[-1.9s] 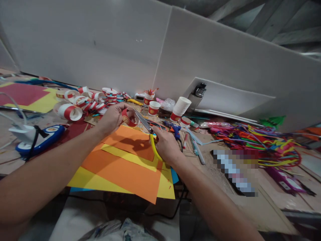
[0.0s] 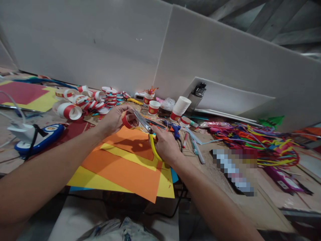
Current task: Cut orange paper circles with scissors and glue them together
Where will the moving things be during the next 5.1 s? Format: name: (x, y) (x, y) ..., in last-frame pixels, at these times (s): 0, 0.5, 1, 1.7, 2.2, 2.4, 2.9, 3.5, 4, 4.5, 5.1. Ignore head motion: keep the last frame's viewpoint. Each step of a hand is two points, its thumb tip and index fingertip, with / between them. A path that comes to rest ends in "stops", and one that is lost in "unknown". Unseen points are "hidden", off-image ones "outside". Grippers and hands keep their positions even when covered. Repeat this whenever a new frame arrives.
left hand: (142, 117)/(136, 116) (138, 113)/(134, 113) (139, 116)/(136, 118) (142, 120)/(139, 119) (143, 120)/(137, 119) (141, 121)/(136, 120) (140, 118)/(134, 121) (137, 120)/(133, 122) (136, 112)/(133, 115) (141, 117)/(138, 119) (139, 118)/(138, 121)

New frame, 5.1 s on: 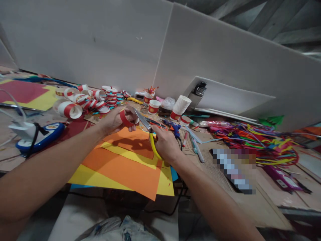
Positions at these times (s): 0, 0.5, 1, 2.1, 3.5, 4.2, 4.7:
yellow-handled scissors: (150, 131) (151, 131) (150, 131) (151, 132) (155, 130) (156, 132) (158, 135)
red paper cup ring: (127, 117) (128, 115) (130, 118) (128, 119) (137, 119) (144, 128) (158, 123)
left hand: (139, 117)/(138, 120) (139, 112)/(133, 113) (142, 118)/(138, 120) (140, 115)/(133, 114) (136, 115)/(130, 113) (143, 124)/(140, 122) (133, 149)/(143, 130)
right hand: (150, 135)/(150, 129) (153, 134)/(150, 126) (153, 134)/(149, 126) (152, 135)/(149, 126) (160, 136)/(160, 129) (141, 137)/(147, 114) (155, 125)/(155, 122)

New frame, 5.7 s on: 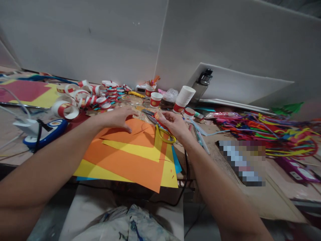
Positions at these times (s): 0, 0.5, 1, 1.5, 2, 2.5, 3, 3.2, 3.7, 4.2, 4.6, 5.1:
red paper cup ring: (160, 116) (163, 113) (164, 113) (160, 114) (143, 132) stops
small orange paper sheet: (132, 133) (117, 106) (118, 98) (123, 137) (124, 141) stops
left hand: (132, 131)/(139, 116) (116, 98)/(109, 100) (116, 89)/(113, 95) (133, 126)/(127, 128) (140, 126)/(141, 125) (142, 137)/(142, 131) (142, 138)/(147, 129) (142, 138)/(147, 130) (143, 135)/(145, 131) (144, 127)/(145, 126) (146, 134)/(146, 127) (141, 115)/(138, 119)
right hand: (158, 117)/(157, 115) (162, 114)/(164, 111) (164, 111)/(165, 112) (158, 115)/(159, 112) (139, 142)/(143, 125) (146, 139)/(147, 126) (147, 138)/(147, 127) (148, 140)/(147, 127) (151, 132)/(151, 125) (154, 126)/(152, 125) (158, 122)/(157, 123) (164, 118)/(161, 118)

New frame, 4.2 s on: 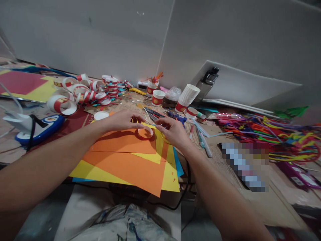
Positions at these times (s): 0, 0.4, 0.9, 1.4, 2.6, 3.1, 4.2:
left hand: (146, 127)/(146, 125) (147, 134)/(147, 126) (143, 114)/(139, 117) (135, 101)/(132, 106) (146, 138)/(146, 129) stops
right hand: (155, 126)/(154, 125) (161, 122)/(159, 122) (166, 118)/(164, 118) (153, 128)/(152, 125) (161, 123)/(159, 123) (161, 123)/(158, 124) (201, 120)/(197, 119)

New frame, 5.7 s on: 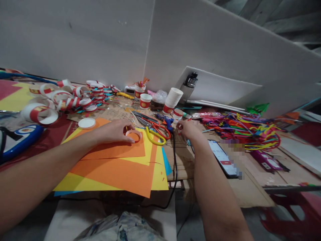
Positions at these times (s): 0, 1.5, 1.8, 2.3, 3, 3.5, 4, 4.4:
light blue pen: (188, 140) (175, 118) (165, 117) (160, 123) (159, 125) (156, 125) (154, 126) (154, 127)
right hand: (183, 130)/(177, 127) (170, 116)/(172, 108) (159, 114)/(158, 116) (148, 123)/(148, 124) (148, 125)/(147, 125) (146, 125)/(146, 128) (145, 128)/(144, 131) (145, 129)/(145, 133)

